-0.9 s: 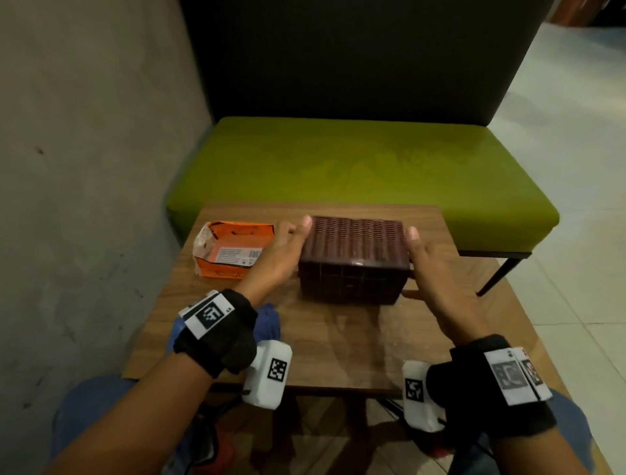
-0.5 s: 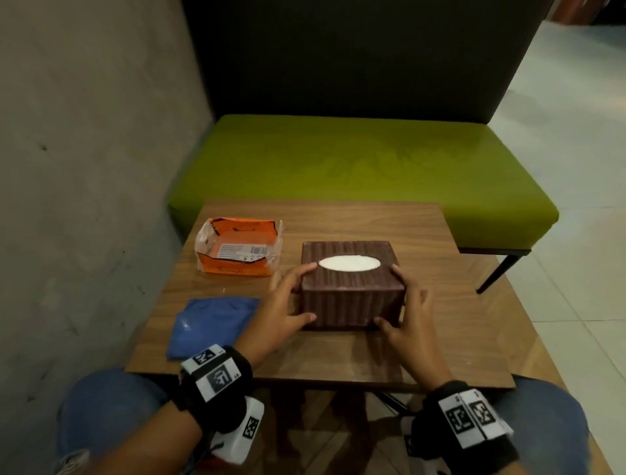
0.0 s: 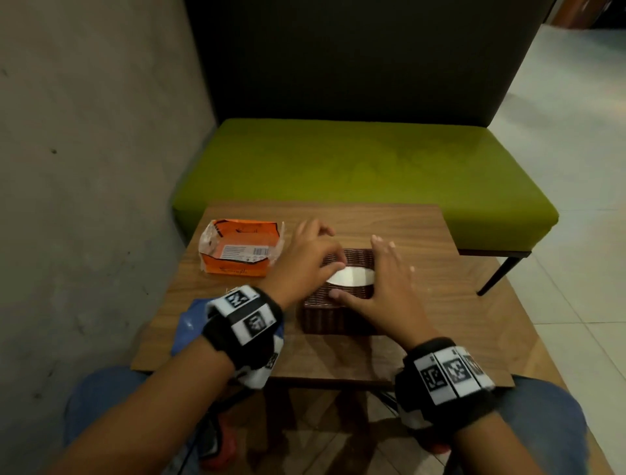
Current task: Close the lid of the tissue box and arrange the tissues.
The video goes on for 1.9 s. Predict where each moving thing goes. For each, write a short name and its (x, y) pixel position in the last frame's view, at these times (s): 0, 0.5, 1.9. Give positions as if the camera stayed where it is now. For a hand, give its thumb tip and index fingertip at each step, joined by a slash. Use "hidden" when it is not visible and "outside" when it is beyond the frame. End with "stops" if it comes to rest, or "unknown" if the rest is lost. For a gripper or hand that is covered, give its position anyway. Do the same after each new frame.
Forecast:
brown woven tissue box: (344, 292) (353, 292) (348, 244)
white tissue: (352, 277) (361, 278) (348, 225)
left hand: (346, 263)/(344, 261) (356, 274)/(356, 271) (335, 251)/(317, 221)
right hand: (330, 289)/(372, 235) (330, 293)/(374, 240) (356, 251)/(378, 225)

